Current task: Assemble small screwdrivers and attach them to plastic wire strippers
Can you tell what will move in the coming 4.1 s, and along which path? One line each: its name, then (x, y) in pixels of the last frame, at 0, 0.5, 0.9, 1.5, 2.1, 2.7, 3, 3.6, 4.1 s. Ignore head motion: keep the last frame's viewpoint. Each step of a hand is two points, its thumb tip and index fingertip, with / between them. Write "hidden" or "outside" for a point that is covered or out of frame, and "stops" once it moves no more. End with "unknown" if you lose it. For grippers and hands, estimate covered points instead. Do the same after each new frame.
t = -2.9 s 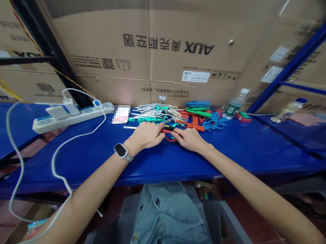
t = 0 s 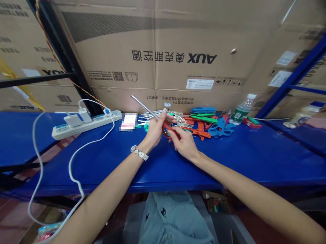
red plastic tool with long metal shaft: (166, 126) (166, 135) (166, 137) (165, 137) (163, 137) (163, 137) (166, 138) (170, 132) (169, 134)
left hand: (166, 106)/(170, 120) (163, 106)/(161, 127) (161, 104)/(156, 126) (162, 114)/(157, 124) (153, 112)/(153, 125) (158, 110)/(153, 125) (170, 109)/(162, 127) (177, 114)/(175, 121) (169, 133)/(167, 136)
right hand: (168, 132)/(166, 133) (168, 135)/(167, 142) (169, 133)/(171, 145) (166, 136)/(171, 145) (166, 144)/(168, 144) (163, 146)/(165, 145) (162, 149)/(169, 147) (166, 143)/(171, 142) (169, 142)/(171, 139)

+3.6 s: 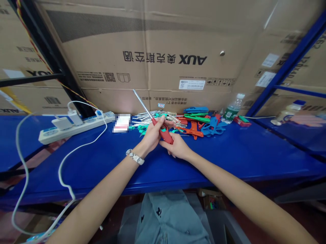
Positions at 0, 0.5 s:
left hand: (169, 114)/(168, 122) (163, 134)/(160, 137)

